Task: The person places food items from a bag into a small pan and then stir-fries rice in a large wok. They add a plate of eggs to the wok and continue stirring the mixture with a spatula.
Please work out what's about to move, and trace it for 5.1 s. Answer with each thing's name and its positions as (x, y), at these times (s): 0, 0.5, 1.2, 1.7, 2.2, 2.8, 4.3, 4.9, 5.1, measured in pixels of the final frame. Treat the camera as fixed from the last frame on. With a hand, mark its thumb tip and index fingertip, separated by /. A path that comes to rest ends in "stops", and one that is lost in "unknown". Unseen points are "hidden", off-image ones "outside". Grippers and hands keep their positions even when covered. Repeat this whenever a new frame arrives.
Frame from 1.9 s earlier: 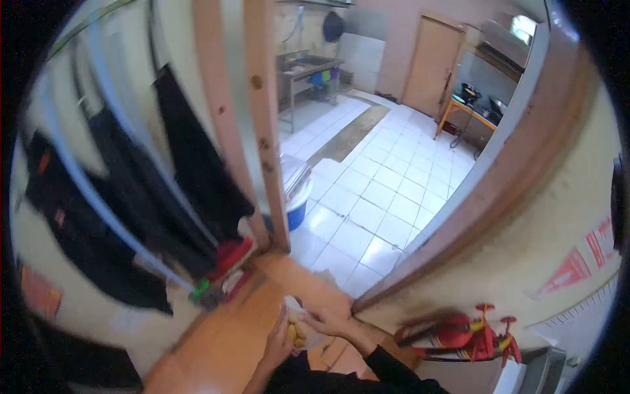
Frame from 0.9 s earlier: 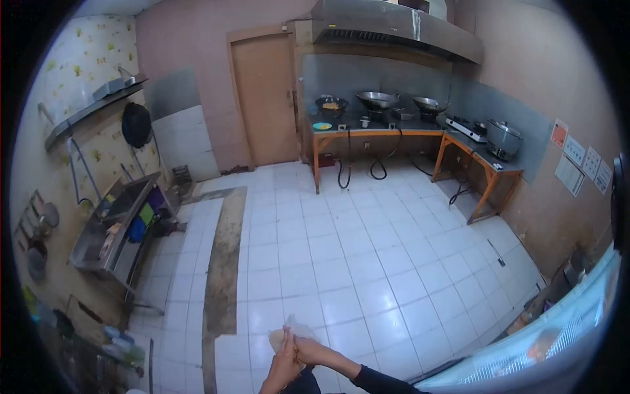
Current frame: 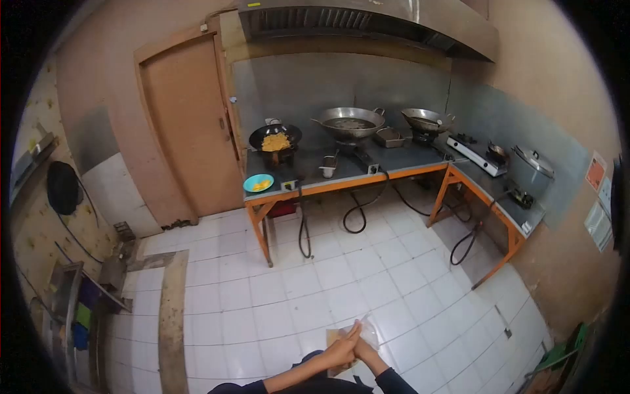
clear plastic bag of nuggets: (352, 342) (420, 245) (480, 161) (486, 158) (475, 164) (477, 166) (465, 170) hidden hidden
handful of yellow nuggets: hidden hidden hidden (492, 144) (501, 154) (495, 145) (496, 150) hidden hidden
left hand: (351, 351)/(360, 322) (424, 229)/(429, 215) (475, 152)/(481, 148) (483, 147)/(486, 145) (474, 153)/(476, 150) (477, 156)/(477, 151) (450, 178)/(450, 178) (374, 224)/(372, 228) (340, 213)/(336, 216)
right hand: (340, 346)/(340, 337) (413, 239)/(414, 238) (478, 152)/(478, 148) (489, 134)/(490, 134) (499, 148)/(501, 148) (494, 137)/(494, 138) (471, 168)/(471, 169) (380, 179)/(384, 189) (318, 150)/(312, 148)

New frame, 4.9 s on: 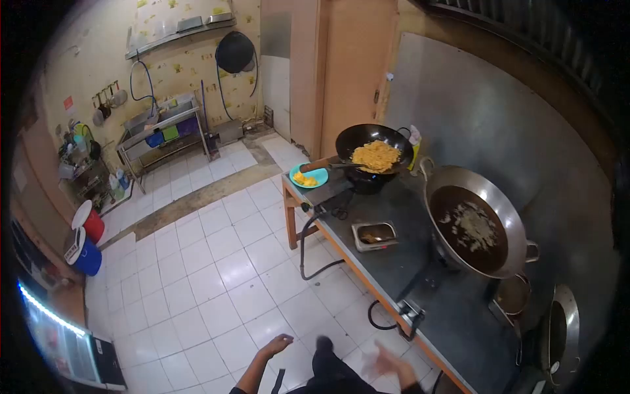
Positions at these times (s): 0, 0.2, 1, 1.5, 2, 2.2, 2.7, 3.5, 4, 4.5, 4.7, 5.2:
long metal ladle: (345, 165) (345, 165) (368, 144) (361, 140) (353, 136) (364, 140) (356, 145) (360, 139) (354, 141) (359, 127) (358, 129) (355, 136)
left hand: (293, 340)/(293, 339) (285, 287)/(288, 285) (314, 160)/(317, 169) (318, 152)/(314, 157) (322, 160)/(318, 169) (320, 154)/(316, 165) (318, 157)/(314, 169) (324, 162)/(321, 172) (327, 170)/(324, 180) stops
right hand: (378, 331)/(369, 343) (341, 203)/(345, 194) (385, 150)/(393, 149) (362, 152)/(371, 151) (351, 149)/(360, 149) (364, 149)/(370, 151) (361, 148)/(368, 155) (357, 152)/(364, 155) (363, 144)/(370, 152) (361, 145)/(365, 137) (355, 146)/(361, 144) (357, 140)/(363, 148)

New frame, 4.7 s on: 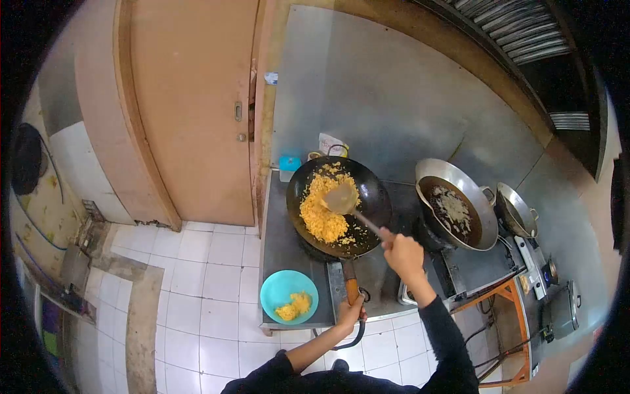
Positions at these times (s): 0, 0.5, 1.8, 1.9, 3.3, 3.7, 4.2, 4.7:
black wok of fried rice with wooden handle: (339, 207) (342, 211) (338, 211) (341, 210) (342, 207) (347, 216) (343, 208) (339, 206)
long metal ladle: (355, 213) (350, 223) (355, 176) (345, 181) (396, 234) (366, 207) (352, 220) (375, 233)
left hand: (364, 295)/(363, 301) (367, 298)/(364, 303) (351, 301)/(347, 305) (347, 301)/(344, 305) (383, 290)/(380, 295) (399, 293)/(398, 298) (376, 296)/(372, 299) (373, 294)/(369, 296)
right hand: (385, 245)/(383, 234) (367, 231)/(375, 232) (397, 175)/(394, 171) (391, 173)/(384, 169) (430, 219)/(434, 216) (393, 228)/(389, 215) (376, 236)/(380, 235) (396, 233)/(401, 230)

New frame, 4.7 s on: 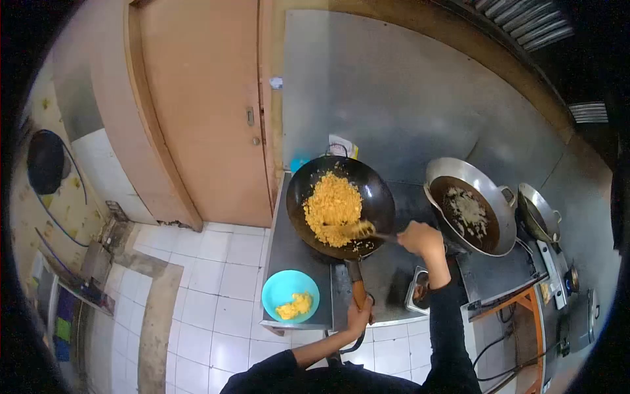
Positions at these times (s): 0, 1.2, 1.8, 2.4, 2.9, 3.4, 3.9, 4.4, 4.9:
long metal ladle: (374, 234) (357, 220) (361, 208) (367, 236) (368, 231) (365, 205) (379, 197) (371, 231) (364, 194)
left hand: (371, 299)/(368, 301) (377, 302)/(373, 305) (371, 300)/(366, 299) (376, 299)/(371, 301) (389, 295)/(383, 297) (387, 299)/(382, 301) (394, 289)/(388, 293) (411, 278)/(402, 283) (399, 293)/(402, 298)
right hand: (395, 235)/(403, 232) (378, 227)/(387, 226) (396, 232)/(388, 219) (386, 232)/(398, 237) (391, 234)/(400, 228) (409, 239)/(398, 220) (407, 198)/(413, 197) (391, 203)/(399, 206) (386, 188)/(392, 181)

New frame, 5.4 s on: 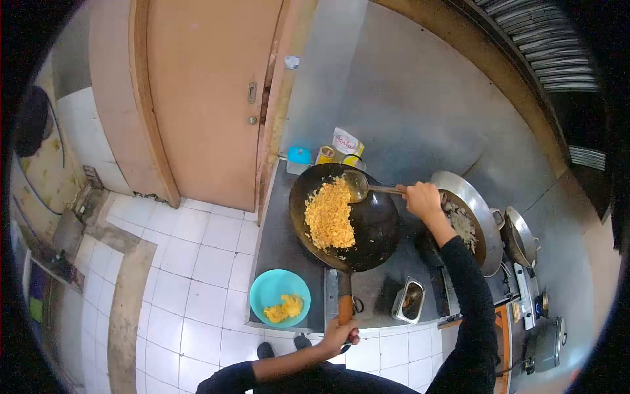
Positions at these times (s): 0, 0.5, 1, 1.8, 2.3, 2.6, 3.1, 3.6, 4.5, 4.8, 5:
long metal ladle: (371, 188) (397, 184) (368, 169) (411, 228) (381, 216) (386, 219) (379, 245) (378, 273) hidden hidden hidden
left hand: (358, 322)/(355, 325) (324, 314)/(320, 315) (326, 315)/(318, 320) (383, 311)/(381, 316) (388, 316)/(385, 322) (376, 317)/(373, 321) (363, 315)/(359, 317) (365, 351)/(371, 357) (435, 348)/(436, 345) (469, 327)/(467, 326) (493, 318)/(491, 319)
right hand: (411, 198)/(408, 191) (431, 183)/(429, 179) (406, 167)/(397, 161) (442, 228)/(441, 220) (402, 243)/(400, 230) (411, 250)/(408, 240) (385, 264)/(386, 258) (424, 368)/(426, 367) (487, 376)/(482, 376) (540, 331)/(537, 330) (549, 316)/(544, 315)

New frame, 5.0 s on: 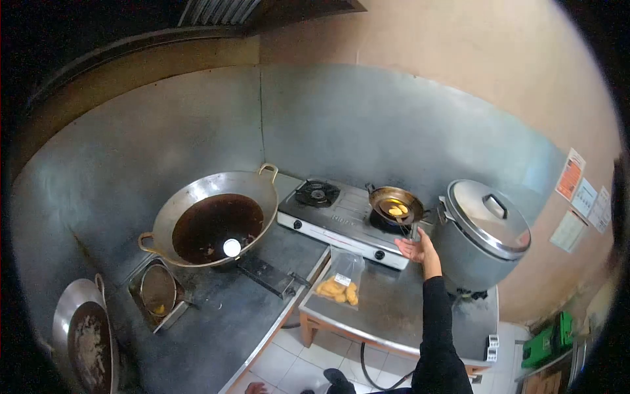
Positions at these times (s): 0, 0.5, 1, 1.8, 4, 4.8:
handful of yellow nuggets: (398, 210) (404, 199) (396, 205) hidden hidden hidden
wire mesh strainer: (396, 212) (405, 203) (408, 195) (408, 207) hidden hidden
left hand: (264, 381)/(268, 381) (290, 379)/(290, 378) outside outside unknown
right hand: (418, 230)/(403, 240) (424, 224)/(425, 229) (428, 228)/(429, 225) (426, 235)/(420, 233) (187, 355)/(195, 353) unknown

